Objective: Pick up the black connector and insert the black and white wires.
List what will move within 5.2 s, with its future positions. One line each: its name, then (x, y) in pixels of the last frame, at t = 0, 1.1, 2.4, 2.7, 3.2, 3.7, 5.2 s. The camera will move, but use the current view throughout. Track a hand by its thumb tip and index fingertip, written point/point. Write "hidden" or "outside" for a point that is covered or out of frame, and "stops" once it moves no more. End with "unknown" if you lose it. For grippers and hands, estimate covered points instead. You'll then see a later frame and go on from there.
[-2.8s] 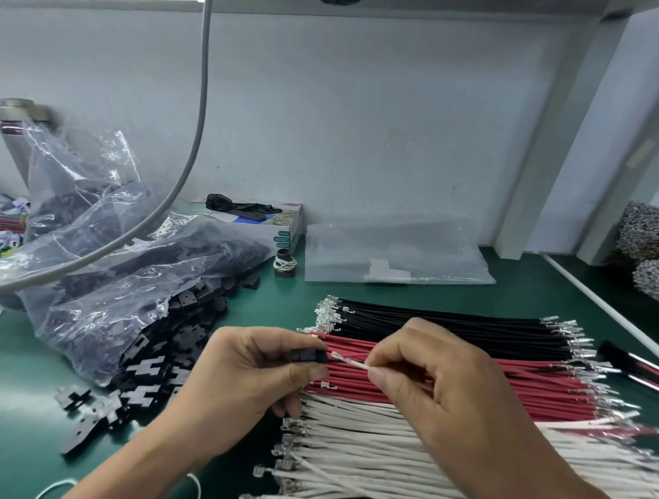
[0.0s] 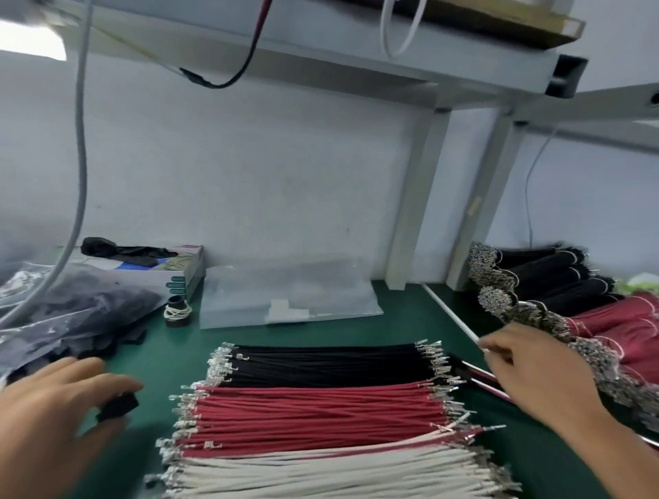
black connector: (117, 406) (143, 408) (194, 413) (194, 419) (198, 420) (202, 427) (180, 387)
black wire: hidden hidden (238, 399) (232, 405) (227, 414) (227, 421) (355, 371)
left hand: (102, 452)/(126, 407) (176, 421)/(183, 398) (198, 438)/(205, 399) (199, 444)/(209, 407) (202, 445)/(212, 409) (217, 447)/(217, 411) (175, 388)/(183, 371)
right hand: (486, 349)/(470, 346) (271, 355)/(269, 361) (259, 390)/(250, 390) (252, 391)/(245, 394) (240, 406)/(237, 406) (232, 409)/(235, 413) (252, 380)/(234, 368)

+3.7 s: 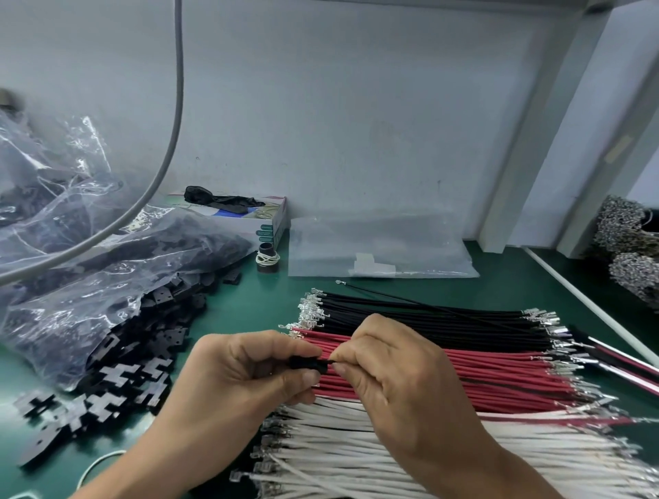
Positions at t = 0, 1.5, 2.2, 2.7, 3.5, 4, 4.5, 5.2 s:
black connector: (307, 364) (286, 324) (289, 332) (298, 338) (287, 338) (286, 340) (286, 340) (297, 355)
black wire: (331, 363) (479, 330) (486, 352) (493, 361) (421, 349) (419, 349) (320, 346) hidden
red wire: hidden (329, 322) (321, 337) (328, 337) (421, 346) (419, 350) (338, 339) (331, 350)
left hand: (323, 386)/(320, 351) (284, 323)/(285, 309) (288, 332)/(288, 330) (309, 367)/(309, 324) (296, 354)/(298, 335) (296, 353)/(298, 334) (295, 355)/(297, 333) (304, 375)/(311, 348)
right hand: (336, 352)/(337, 356) (358, 325)/(338, 312) (343, 343)/(330, 330) (347, 342)/(339, 334) (305, 428)/(319, 411) (332, 444)/(333, 448) (356, 350)/(350, 361) (355, 344)/(348, 353)

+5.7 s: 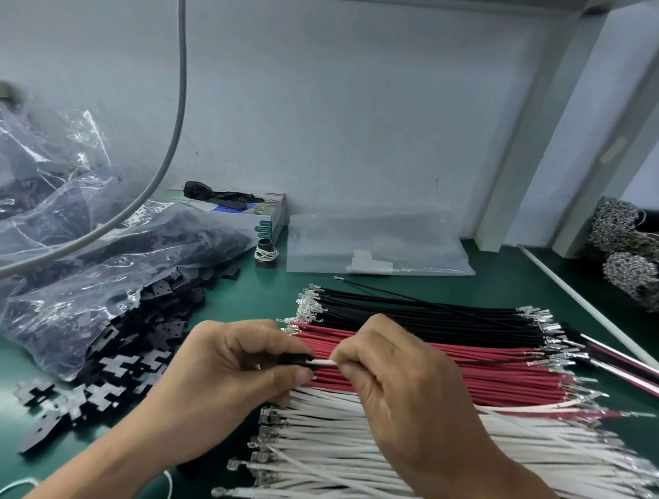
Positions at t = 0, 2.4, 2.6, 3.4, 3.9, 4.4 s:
black connector: hidden hidden hidden hidden (327, 311) (324, 337)
black wire: (422, 301) (422, 301) (367, 287) (394, 334) (380, 332) (367, 342)
left hand: (310, 379)/(315, 360) (211, 322)/(199, 320) (203, 321)/(196, 320) (206, 329)/(216, 316) (340, 328)/(337, 296) (339, 356)/(331, 329)
right hand: (341, 353)/(338, 361) (453, 278)/(435, 270) (385, 283)/(377, 279) (405, 327)/(403, 333) (398, 331)/(389, 334) (386, 341)/(383, 353)

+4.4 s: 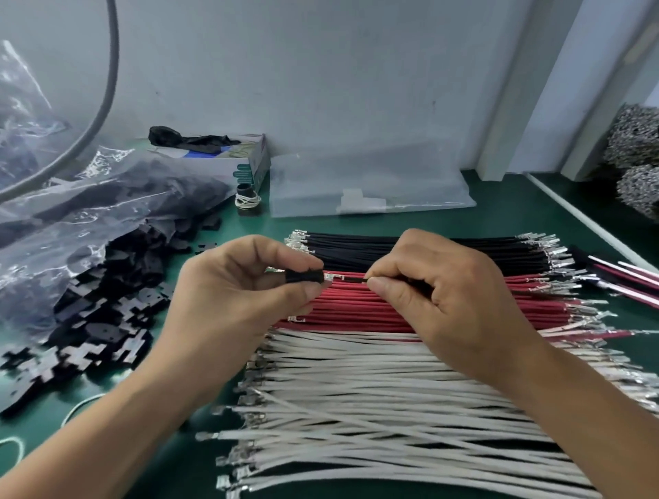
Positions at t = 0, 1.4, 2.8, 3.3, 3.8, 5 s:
black connector: (304, 276) (308, 278) (282, 260) (276, 253) (303, 259) (310, 271)
black wire: (355, 279) (358, 278) (330, 262) (356, 258) hidden hidden
red wire: hidden hidden hidden (346, 279) (357, 266) (346, 274)
left hand: (321, 294)/(312, 267) (326, 302)/(323, 262) (300, 272)/(299, 241) (284, 262)/(283, 235) (292, 261)/(299, 252) (333, 297)/(320, 247)
right hand: (375, 275)/(372, 289) (376, 275)/(369, 287) (358, 258)/(356, 261) (370, 280)/(366, 284) (378, 266)/(369, 267) (366, 272)/(355, 276)

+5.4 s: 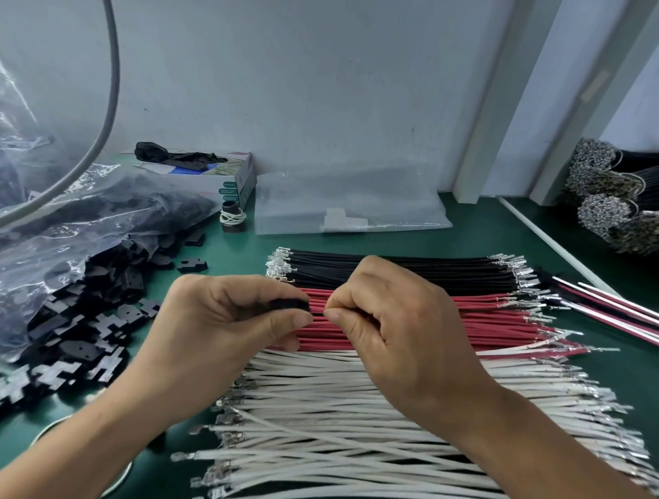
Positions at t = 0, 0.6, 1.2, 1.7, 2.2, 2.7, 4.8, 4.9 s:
black connector: (289, 306) (276, 292) (270, 290) (270, 289) (275, 292) (287, 304) (568, 231) (556, 273)
red wire: (320, 301) (399, 298) (421, 299) (409, 299) (325, 292) (328, 299) (649, 249) (630, 286)
white wire: hidden hidden (301, 360) (294, 346) (326, 300) (327, 305) outside (658, 289)
left hand: (303, 324)/(306, 294) (292, 304)/(292, 276) (283, 307)/(285, 274) (283, 307)/(286, 277) (286, 316)/(289, 280) (300, 323)/(303, 292) (191, 298)/(198, 286) (192, 295)/(201, 285)
right hand: (329, 302)/(335, 313) (294, 411)/(303, 396) (326, 356)/(309, 355) (315, 349)/(320, 359) (343, 299)/(349, 310) (345, 303)/(356, 316) (639, 256)/(636, 255) (649, 305)/(634, 293)

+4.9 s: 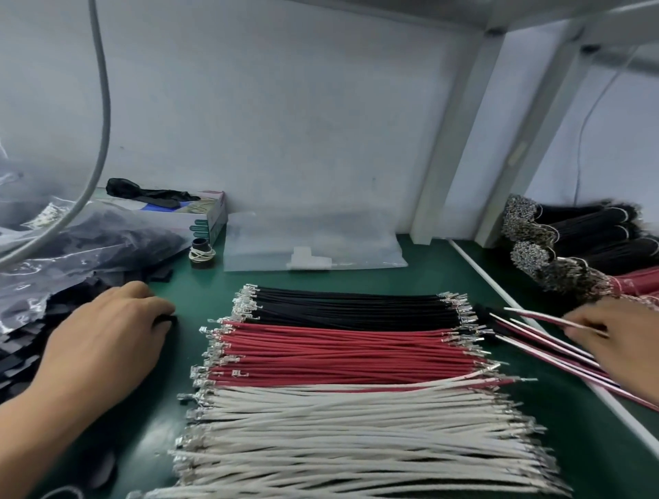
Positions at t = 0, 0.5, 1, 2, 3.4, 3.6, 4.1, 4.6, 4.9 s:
black connector: (165, 319) (174, 310) (183, 303) (243, 327) (249, 348) (248, 345) (247, 351) (228, 316) (227, 319)
black wire: hidden hidden hidden (296, 318) (282, 342) (280, 343) (278, 344) (276, 317) (375, 327)
left hand: (155, 332)/(166, 321) (173, 316)/(176, 314) (184, 313)/(193, 300) (251, 341)/(257, 317) (268, 357)/(270, 339) (262, 358)/(270, 338) (263, 362)/(269, 347) (242, 328)/(248, 302) (243, 329)/(245, 309)
right hand: (566, 338)/(554, 328) (402, 286)/(392, 281) (299, 295)/(295, 297) (316, 314)/(313, 316) (294, 342)/(293, 348) (291, 342)/(290, 344) (286, 334)/(289, 341) (286, 338)/(291, 336) (271, 361)/(269, 357)

